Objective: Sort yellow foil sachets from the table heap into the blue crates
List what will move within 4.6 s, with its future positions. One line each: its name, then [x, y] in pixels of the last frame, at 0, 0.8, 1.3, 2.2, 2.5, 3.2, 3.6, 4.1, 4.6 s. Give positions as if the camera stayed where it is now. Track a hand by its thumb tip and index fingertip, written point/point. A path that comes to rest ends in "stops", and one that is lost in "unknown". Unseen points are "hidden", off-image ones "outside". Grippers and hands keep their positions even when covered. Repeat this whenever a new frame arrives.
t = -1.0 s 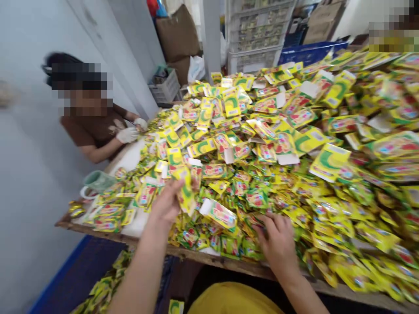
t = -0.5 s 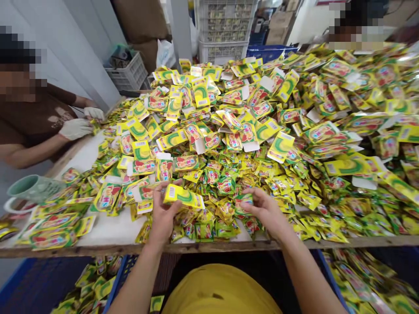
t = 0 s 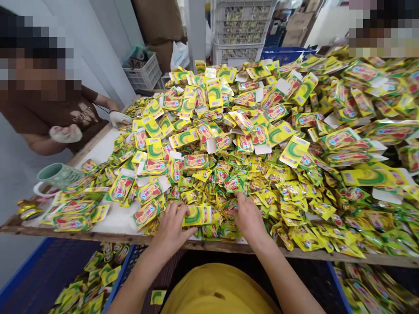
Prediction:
yellow-green watermelon carton: [197, 215] [217, 212] [208, 219] [209, 229] [209, 229] [209, 230] [96, 297] hidden hidden
yellow-green watermelon carton: [151, 191] [151, 191] [151, 191] [151, 191] [151, 191] [151, 191] [151, 191] [133, 187] [210, 192]
left hand: [188, 226]/[190, 216] [225, 218]/[222, 218] [218, 229]/[217, 219] [205, 223]/[207, 215] [207, 216]/[209, 212] [209, 224]/[216, 217] [105, 277]/[104, 273] [156, 210]/[155, 192] [201, 201]/[205, 184]
right hand: [233, 210]/[233, 198] [235, 209]/[223, 209] [215, 217]/[206, 215] [214, 219]/[214, 218] [212, 214]/[210, 214] [219, 181]/[219, 175] [226, 169]/[216, 166] [225, 167]/[219, 166] [221, 210]/[223, 204]

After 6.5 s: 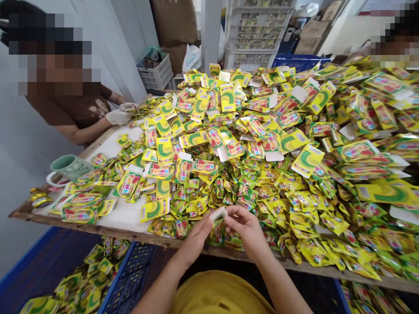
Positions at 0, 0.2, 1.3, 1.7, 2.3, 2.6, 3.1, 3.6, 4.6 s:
yellow-green watermelon carton: [218, 222] [219, 223] [220, 226] [222, 231] hidden hidden hidden hidden hidden
yellow-green watermelon carton: [155, 209] [155, 209] [155, 209] [155, 209] [155, 209] [159, 204] [232, 220] [229, 222] [229, 228]
yellow foil sachet: hidden hidden hidden hidden [258, 204] [243, 207] [260, 207] hidden hidden
left hand: [214, 219]/[221, 210] [213, 220]/[218, 214] [213, 225]/[220, 217] [220, 223]/[228, 214] [130, 228]/[123, 219] [159, 210]/[162, 195] [234, 217]/[233, 211] [235, 227]/[232, 221] [227, 229]/[228, 223]
right hand: [226, 216]/[227, 212] [228, 219]/[228, 218] [222, 222]/[217, 217] [272, 210]/[273, 199] [257, 203]/[263, 196] [241, 205]/[247, 204] [255, 206]/[254, 202] [241, 222]/[228, 218] [232, 227]/[232, 223]

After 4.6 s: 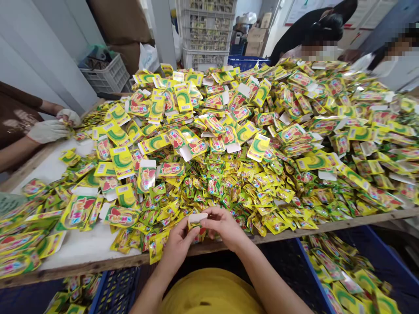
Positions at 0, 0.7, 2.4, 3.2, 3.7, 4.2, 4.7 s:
yellow-green watermelon carton: [170, 169] [170, 169] [170, 169] [170, 169] [182, 172] [213, 206] [215, 217]
yellow foil sachet: hidden hidden [215, 186] [222, 208] [224, 211] [226, 214] [229, 197]
left hand: [197, 225]/[200, 218] [189, 221]/[190, 214] [154, 268]/[161, 255] [193, 192]/[199, 183] [170, 168]/[185, 162] [216, 207]/[213, 200] [214, 218]/[215, 210]
right hand: [201, 222]/[201, 218] [194, 216]/[193, 215] [215, 188]/[214, 180] [220, 206]/[221, 205] unknown

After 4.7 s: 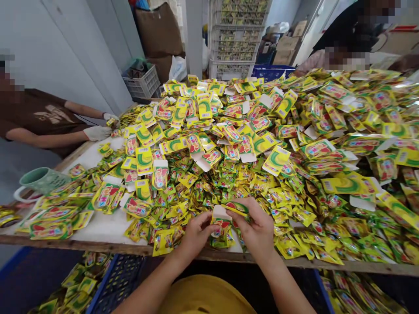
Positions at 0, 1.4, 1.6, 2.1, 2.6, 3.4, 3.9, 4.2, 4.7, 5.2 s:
yellow-green watermelon carton: [221, 227] [218, 232] [216, 236] [220, 237] [220, 242] [220, 238] [189, 230] hidden hidden hidden
yellow-green watermelon carton: [210, 159] [210, 159] [210, 159] [210, 159] [210, 159] [210, 159] [210, 159] [210, 159] [210, 160] [214, 221]
yellow foil sachet: hidden hidden hidden hidden hidden hidden hidden [247, 212] [244, 208] [233, 213]
left hand: [220, 227]/[222, 219] [228, 245]/[226, 233] [228, 246]/[227, 229] [227, 242]/[225, 241] [217, 242]/[222, 234] [218, 242]/[223, 233] [187, 220]/[189, 213] unknown
right hand: [229, 212]/[228, 207] [219, 232]/[219, 236] [216, 242]/[215, 238] [227, 236]/[222, 232] [223, 238]/[223, 234] [229, 234]/[223, 230] [263, 185]/[261, 181] [249, 216]/[242, 209] [257, 221]/[242, 213] [233, 216]/[234, 214]

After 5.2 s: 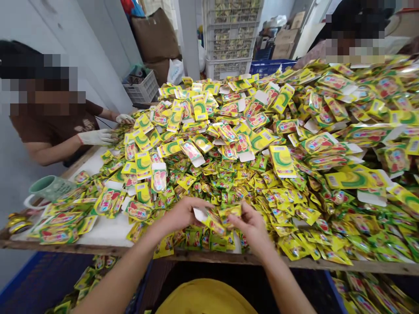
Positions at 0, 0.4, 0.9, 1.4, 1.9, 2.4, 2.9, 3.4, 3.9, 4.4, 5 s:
yellow-green watermelon carton: [211, 221] [208, 214] [216, 225] [218, 230] [219, 228] [220, 228] [215, 232] [215, 236] [208, 226] hidden hidden
yellow-green watermelon carton: [192, 153] [192, 153] [192, 153] [192, 153] [192, 153] [192, 153] [192, 153] [192, 153] [192, 153] [192, 153] [183, 152]
yellow foil sachet: [230, 212] [224, 219] [224, 213] hidden hidden hidden hidden hidden hidden hidden hidden
left hand: [207, 217]/[214, 207] [212, 219]/[209, 205] [218, 224]/[220, 215] [223, 232]/[226, 217] [221, 230]/[224, 219] [215, 229]/[218, 221] [213, 220]/[215, 215] [214, 231]/[218, 225] [207, 224]/[213, 215] [155, 246]/[157, 245] [186, 157]/[189, 150]
right hand: [230, 215]/[232, 213] [222, 216]/[224, 213] [225, 216]/[220, 210] [226, 220]/[220, 222] [225, 225]/[223, 224] [222, 226]/[221, 224] [222, 221]/[222, 218] [222, 228]/[220, 225] [261, 208]/[265, 199] [233, 200]/[238, 199] [228, 197]/[237, 191]

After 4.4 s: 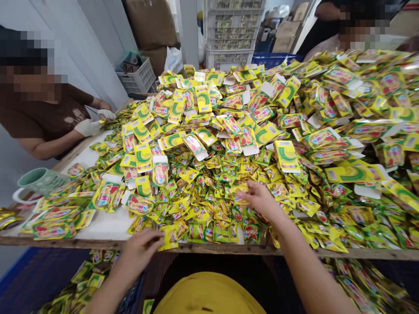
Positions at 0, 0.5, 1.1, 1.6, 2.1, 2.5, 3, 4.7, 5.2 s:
yellow-green watermelon carton: [195, 146] [195, 145] [202, 165] [229, 203] [230, 222] [232, 219] [225, 231] hidden hidden
yellow foil sachet: [240, 194] [233, 191] [241, 196] [248, 199] hidden hidden hidden hidden hidden
left hand: [160, 238]/[161, 237] [190, 149]/[193, 142] [188, 170]/[201, 156] [222, 206]/[223, 201] [235, 227]/[231, 221] [234, 227]/[231, 221] [228, 236]/[231, 224] unknown
right hand: [239, 193]/[243, 192] [232, 190]/[240, 185] [240, 193]/[240, 194] [246, 198]/[244, 197] [228, 217]/[230, 220] [237, 226]/[234, 226] [232, 231]/[228, 224] [243, 195]/[241, 186] [245, 194]/[246, 189]

